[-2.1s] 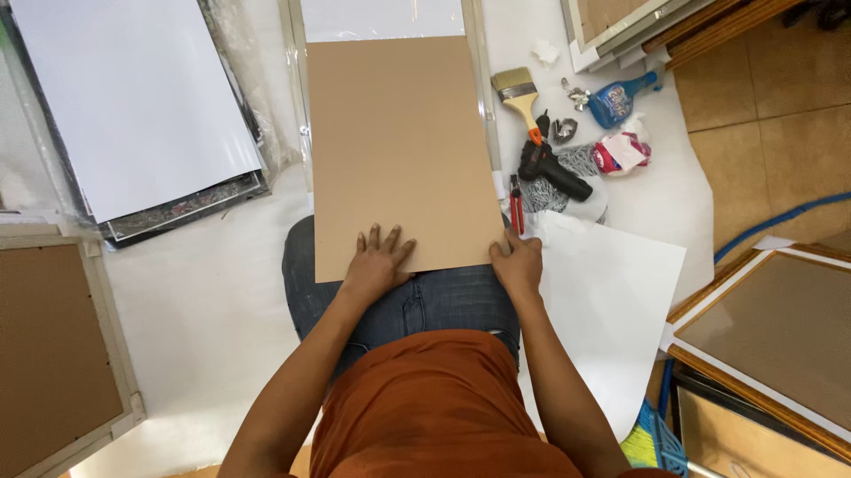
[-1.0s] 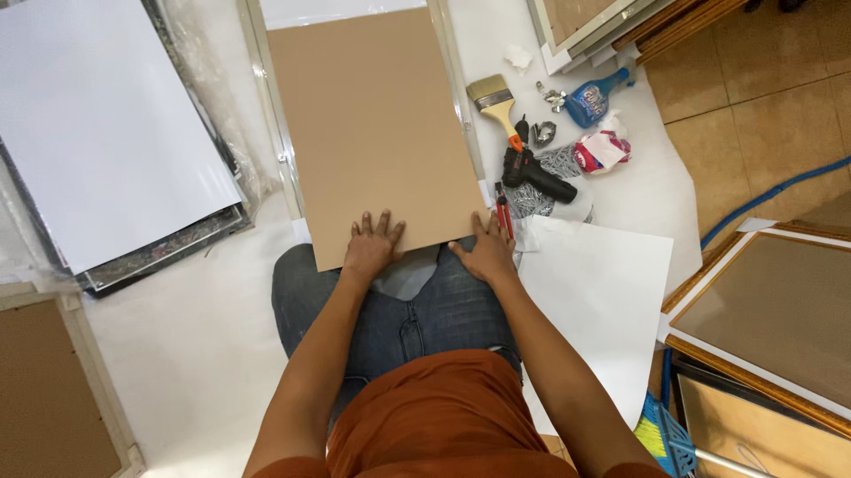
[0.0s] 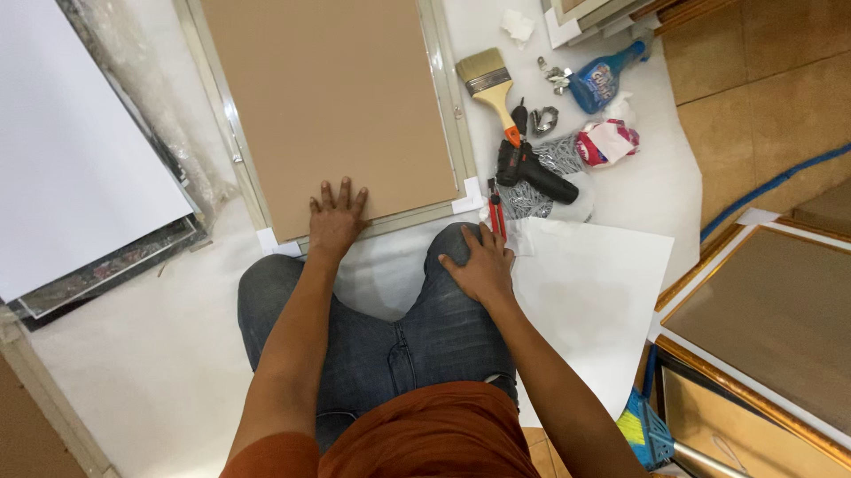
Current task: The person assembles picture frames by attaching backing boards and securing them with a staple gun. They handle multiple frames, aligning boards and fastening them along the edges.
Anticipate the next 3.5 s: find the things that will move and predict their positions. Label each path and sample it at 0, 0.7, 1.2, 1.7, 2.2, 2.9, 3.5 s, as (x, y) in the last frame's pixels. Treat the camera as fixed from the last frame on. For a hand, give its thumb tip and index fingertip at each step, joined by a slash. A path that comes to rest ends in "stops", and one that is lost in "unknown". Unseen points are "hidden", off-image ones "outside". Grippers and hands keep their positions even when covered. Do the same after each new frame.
brown backing board: (332, 93) (344, 135) (344, 135) (344, 135) (328, 133) (292, 128) (300, 118)
left hand: (373, 225)/(367, 188) (299, 227)/(254, 215) (289, 220)/(277, 222) (286, 218)/(275, 219) (264, 231)/(251, 222) (280, 216)/(254, 214) (274, 214)/(260, 213)
right hand: (441, 262)/(466, 230) (439, 239)/(446, 205) (454, 218)/(463, 188) (449, 212)/(464, 185) (306, 210)/(338, 170) (269, 208)/(307, 158) (275, 209)/(310, 159)

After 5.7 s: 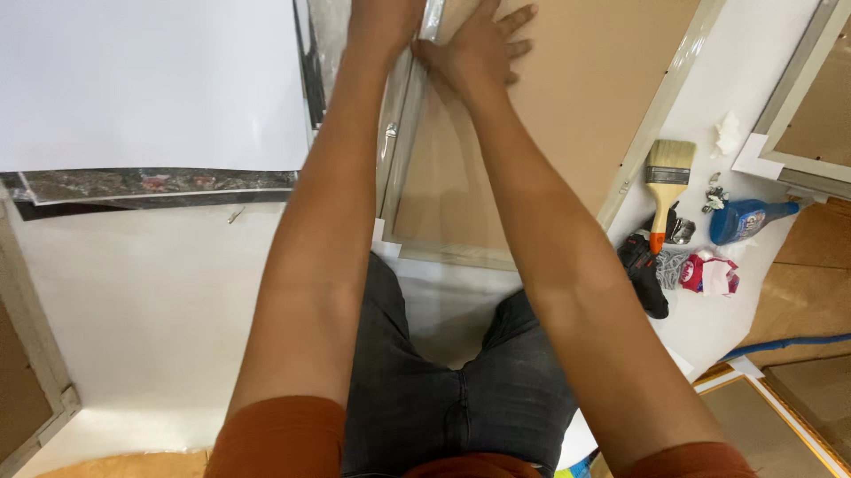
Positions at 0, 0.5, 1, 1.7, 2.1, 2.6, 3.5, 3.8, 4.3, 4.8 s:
brown backing board: (539, 106) (554, 80) (561, 56) (540, 128) (524, 162) (515, 159) (574, 140) (595, 134) (596, 124) (588, 117)
right hand: (416, 49)/outside (431, 38)/outside (426, 40)/outside (437, 111)/(469, 28) (476, 261)/(486, 219) (529, 276)/(556, 244) (574, 276)/(577, 254) (570, 263)/(559, 279) (556, 255)/(546, 269) (556, 255)/(545, 271)

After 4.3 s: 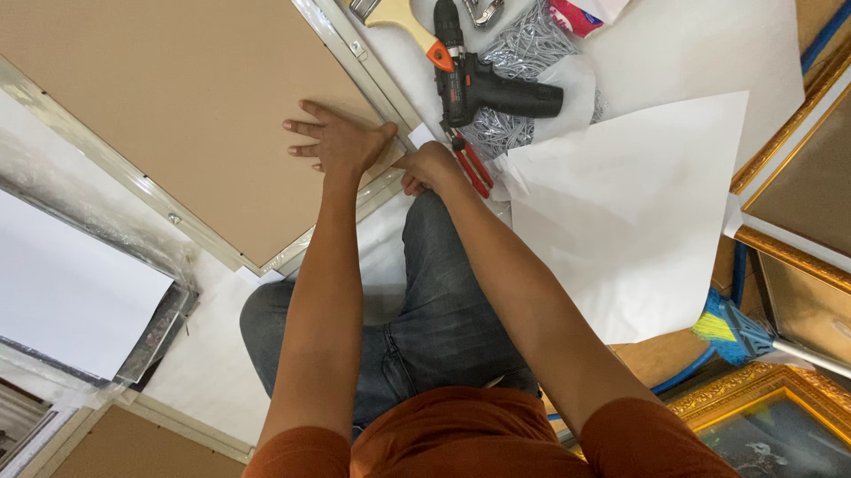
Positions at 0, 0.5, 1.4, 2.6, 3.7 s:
brown backing board: (193, 96) (184, 99) (169, 59) (170, 56) (168, 79)
right hand: (394, 163)/(406, 179) (394, 164)/(407, 182) (369, 94)/(384, 78) (398, 134)/(396, 103) (411, 168)/(396, 155)

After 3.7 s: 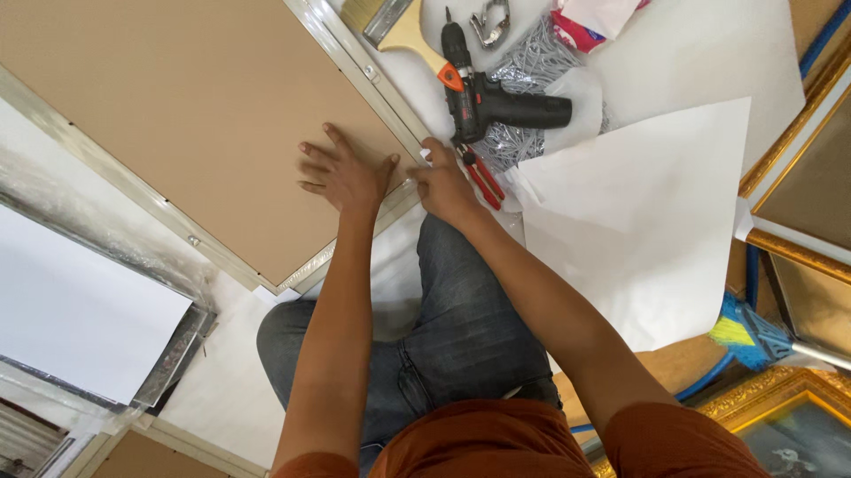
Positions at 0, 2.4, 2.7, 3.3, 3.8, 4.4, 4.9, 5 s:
brown backing board: (193, 109) (205, 156) (219, 182) (246, 190) (260, 200) (263, 201) (249, 196) (249, 196)
left hand: (397, 157)/(319, 121) (188, 192)/(132, 183) (263, 217)/(204, 192) (334, 225)/(290, 202) (334, 225)/(290, 202) (333, 226)/(292, 203) (267, 280)/(226, 263) (267, 293)/(227, 280)
right hand: (424, 184)/(409, 172) (222, 133)/(209, 76) (336, 226)/(299, 178) (355, 224)/(341, 178) (352, 221)/(346, 178) (350, 219)/(345, 173) (441, 148)/(447, 145) (464, 156)/(478, 149)

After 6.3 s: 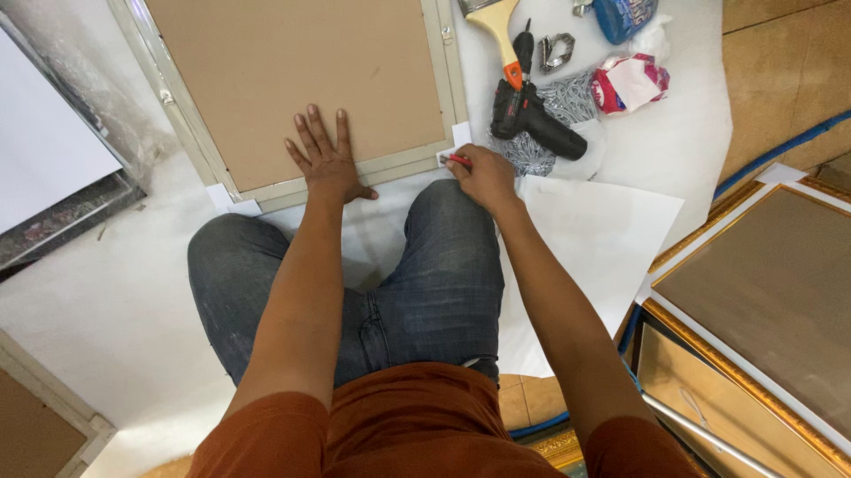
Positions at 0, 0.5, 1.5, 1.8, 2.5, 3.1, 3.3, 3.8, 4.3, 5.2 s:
red-handled pliers: (457, 161) (443, 148) (435, 143) (450, 125) (443, 130) (429, 134) (355, 158) (282, 183) (278, 185) (235, 159)
left hand: (380, 200)/(337, 110) (380, 199)/(336, 109) (378, 200)/(337, 110) (377, 200)/(337, 110) (378, 198)/(337, 109) (308, 154)/(234, 96) (246, 164)/(132, 131) (249, 173)/(144, 129) stops
right hand: (449, 164)/(457, 159) (434, 151)/(445, 149) (430, 145)/(450, 140) (444, 132)/(457, 123) (439, 141)/(450, 120) (426, 143)/(440, 115) (355, 171)/(359, 151) (281, 189)/(301, 181) (277, 191)/(298, 184) (235, 165)/(262, 161)

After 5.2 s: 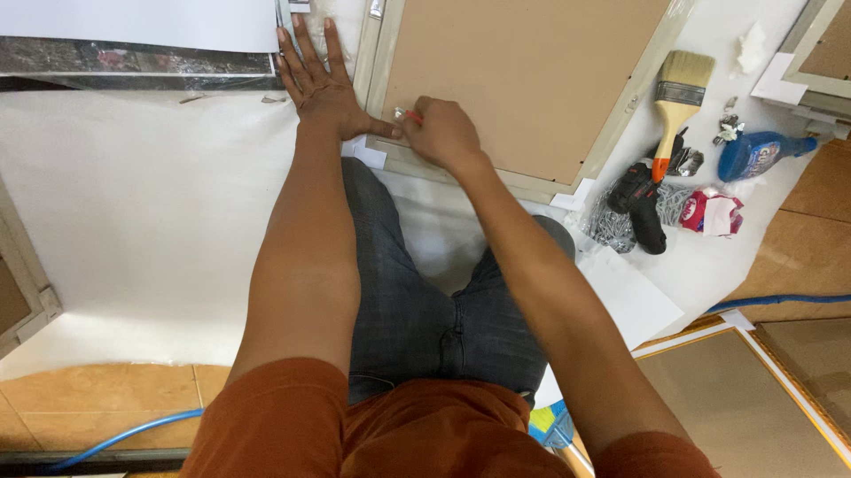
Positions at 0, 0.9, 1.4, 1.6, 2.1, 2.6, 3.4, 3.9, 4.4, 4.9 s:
red-handled pliers: (411, 117) (389, 121) (396, 123) (396, 125) (447, 92) (450, 28) outside outside outside outside
left hand: (401, 137)/(320, 24) (393, 134)/(321, 25) (394, 138)/(321, 26) (394, 137)/(318, 23) (395, 135)/(319, 22) outside outside stops
right hand: (402, 120)/(422, 127) (384, 121)/(401, 125) (387, 122)/(405, 126) (387, 125)/(404, 126) (437, 90)/(448, 107) (450, 28)/(449, 43) outside outside outside outside

